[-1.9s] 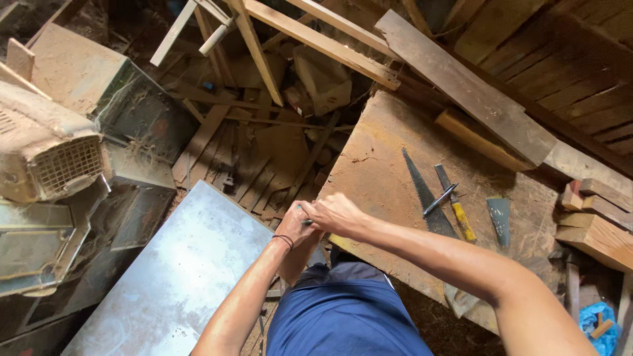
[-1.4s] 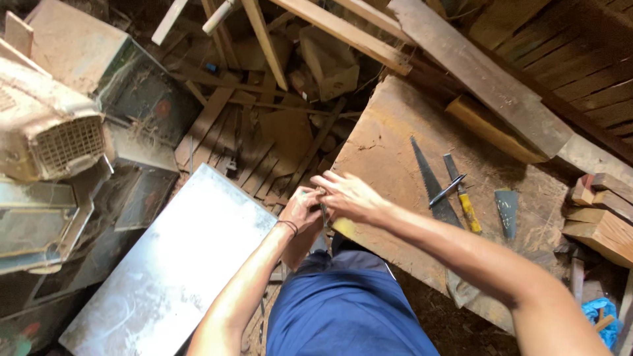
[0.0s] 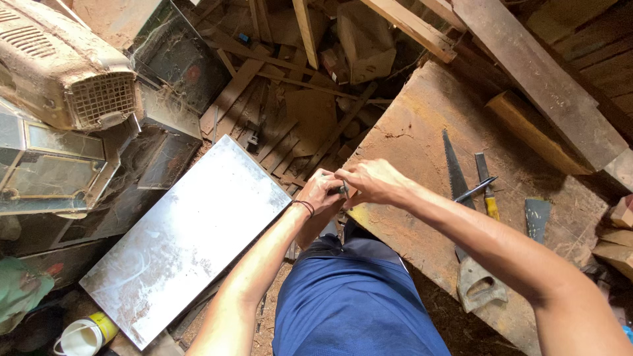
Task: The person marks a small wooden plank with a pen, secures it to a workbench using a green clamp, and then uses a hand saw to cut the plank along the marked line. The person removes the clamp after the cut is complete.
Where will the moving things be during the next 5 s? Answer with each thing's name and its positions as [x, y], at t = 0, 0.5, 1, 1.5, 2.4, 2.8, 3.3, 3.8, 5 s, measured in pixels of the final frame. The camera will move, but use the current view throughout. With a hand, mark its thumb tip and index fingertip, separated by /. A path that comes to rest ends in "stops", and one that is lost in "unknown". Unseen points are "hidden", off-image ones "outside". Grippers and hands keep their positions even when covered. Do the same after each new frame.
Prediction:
green clamp: [342, 189] [343, 180] [333, 187] [339, 188] [338, 189] [333, 189] [327, 188] [333, 186] [339, 187]
right hand: [348, 206]/[340, 179] [338, 181]/[352, 199] [340, 187]/[342, 171] [349, 212]/[324, 178] [342, 195]/[342, 176] [325, 192]/[317, 190] [334, 185]/[330, 175] [343, 188]/[343, 175] [341, 197]/[335, 175]

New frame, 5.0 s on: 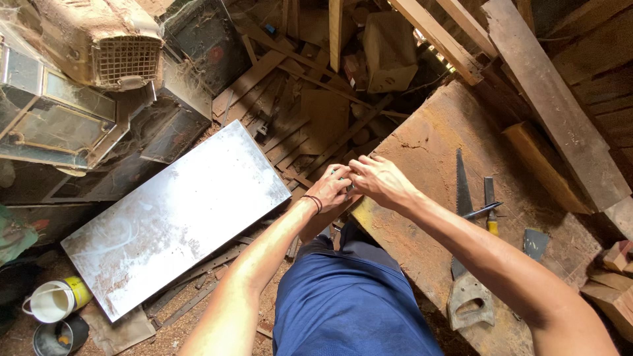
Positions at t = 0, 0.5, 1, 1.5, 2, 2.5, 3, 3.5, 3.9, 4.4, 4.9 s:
small reddish-brown wooden plank: [323, 215] [325, 215] [329, 207] [333, 208] [329, 210] [328, 205] [325, 208] [326, 206] [329, 207] [334, 205] [327, 208]
left hand: [347, 197]/[346, 191] [351, 197]/[354, 193] [318, 197]/[316, 193] [337, 194]/[334, 181] [337, 192]/[331, 181] [337, 187]/[337, 181] [339, 196]/[328, 172] [330, 188]/[329, 185] [335, 184]/[334, 181] [348, 195]/[344, 164] [352, 190]/[343, 163]
right hand: [350, 193]/[348, 171] [347, 190]/[362, 190] [348, 192]/[371, 197] [364, 148]/[364, 155] [341, 169]/[351, 179] [344, 170]/[345, 174] [340, 173]/[341, 170] [343, 171]/[345, 171] [345, 172]/[349, 171] [356, 141]/[347, 152] [354, 181]/[348, 168]

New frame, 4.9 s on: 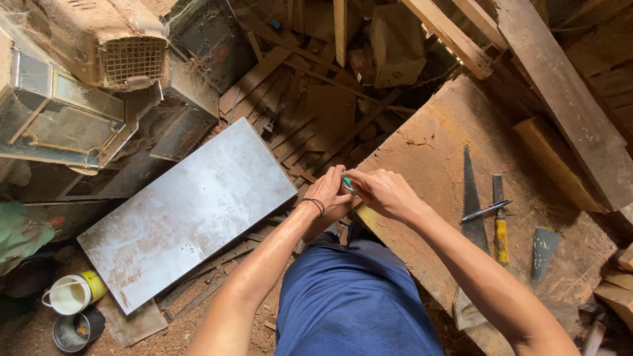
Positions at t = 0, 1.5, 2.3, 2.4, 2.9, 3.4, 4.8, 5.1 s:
small reddish-brown wooden plank: [327, 215] [327, 215] [336, 215] [336, 212] [345, 220] [344, 213] [323, 211] [330, 211]
left hand: [353, 196]/[344, 168] [349, 198]/[341, 161] [324, 227]/[313, 206] [325, 228]/[313, 207] [335, 213]/[339, 197] [345, 205]/[346, 190] [350, 197]/[342, 172] [349, 194]/[343, 172]
right hand: [353, 189]/[347, 176] [369, 199]/[356, 190] [375, 212]/[360, 193] [372, 207]/[357, 190] [355, 205]/[356, 183] [349, 194]/[364, 180] [347, 184]/[365, 187] [345, 190]/[367, 193]

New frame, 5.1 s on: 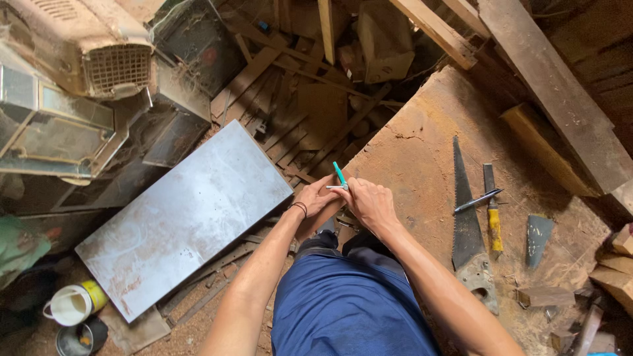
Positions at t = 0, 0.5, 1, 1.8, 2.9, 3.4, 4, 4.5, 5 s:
small reddish-brown wooden plank: [321, 213] [326, 216] [332, 206] [332, 228] stops
green clamp: [340, 177] [338, 180] [340, 177] [345, 177] [345, 174] [338, 167] stops
left hand: [340, 194]/[333, 173] [337, 195]/[327, 177] [342, 220]/[328, 176] [342, 189]/[340, 184] [339, 167]/[329, 187] [342, 171]/[343, 190] [344, 166]/[337, 180] [349, 171]/[332, 183] [350, 175]/[332, 179]
right hand: [333, 190]/[356, 193] [332, 194]/[357, 198] [335, 189]/[361, 198] [349, 188]/[356, 180] [348, 183]/[360, 182] [345, 176]/[359, 176] [346, 179]/[358, 191] [345, 184]/[351, 195] [348, 198]/[355, 208]

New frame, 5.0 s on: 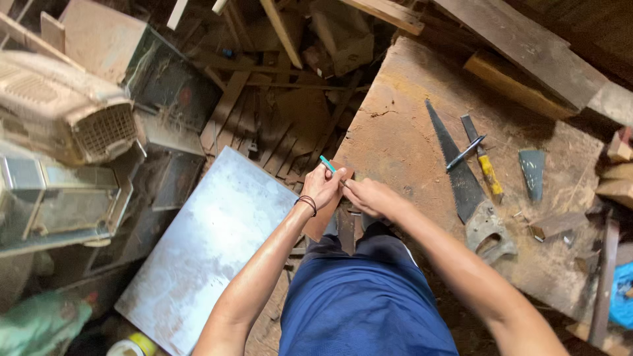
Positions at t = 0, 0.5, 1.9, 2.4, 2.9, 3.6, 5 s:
green clamp: [328, 166] [336, 186] [352, 193] [345, 177] [345, 178] [367, 174] [357, 191]
hand saw: [467, 191] [467, 191] [467, 191] [467, 191] [467, 191] [467, 191] [495, 219]
left hand: [343, 170]/[328, 178] [352, 190]/[342, 199] [357, 197]/[344, 197] [358, 198]/[342, 198] [355, 201]/[344, 199] [364, 170]/[355, 172] [516, 267]/[501, 260]
right hand: [347, 191]/[357, 198] [343, 192]/[327, 179] [355, 196]/[338, 183] [358, 193]/[350, 177] [356, 195]/[354, 177] [389, 172]/[396, 151] [487, 261]/[477, 259]

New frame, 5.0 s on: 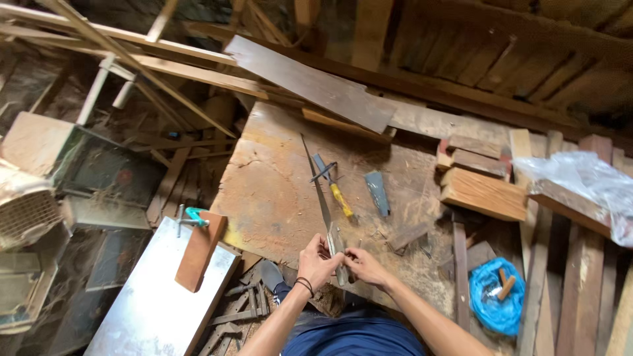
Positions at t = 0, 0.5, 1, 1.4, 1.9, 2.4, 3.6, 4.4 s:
small reddish-brown wooden plank: [201, 250] [201, 250] [201, 250] [201, 250] [211, 223] [226, 215] [222, 211] [222, 203]
hand saw: [326, 216] [305, 206] [228, 185] [136, 201] [189, 207] [198, 214] [214, 216] [210, 210]
left hand: [339, 255]/[328, 251] [318, 251]/[309, 248] [262, 245]/[265, 230] [229, 242]/[237, 235] [233, 250]/[199, 236] [227, 249]/[215, 228] [195, 223]/[206, 231] [192, 219]/[208, 227]
right hand: [344, 259]/[340, 260] [340, 246]/[337, 250] [278, 262]/[279, 253] [212, 227]/[226, 238] [227, 226]/[246, 235] [234, 238]/[251, 242] [252, 239]/[261, 245] [252, 235]/[254, 239]

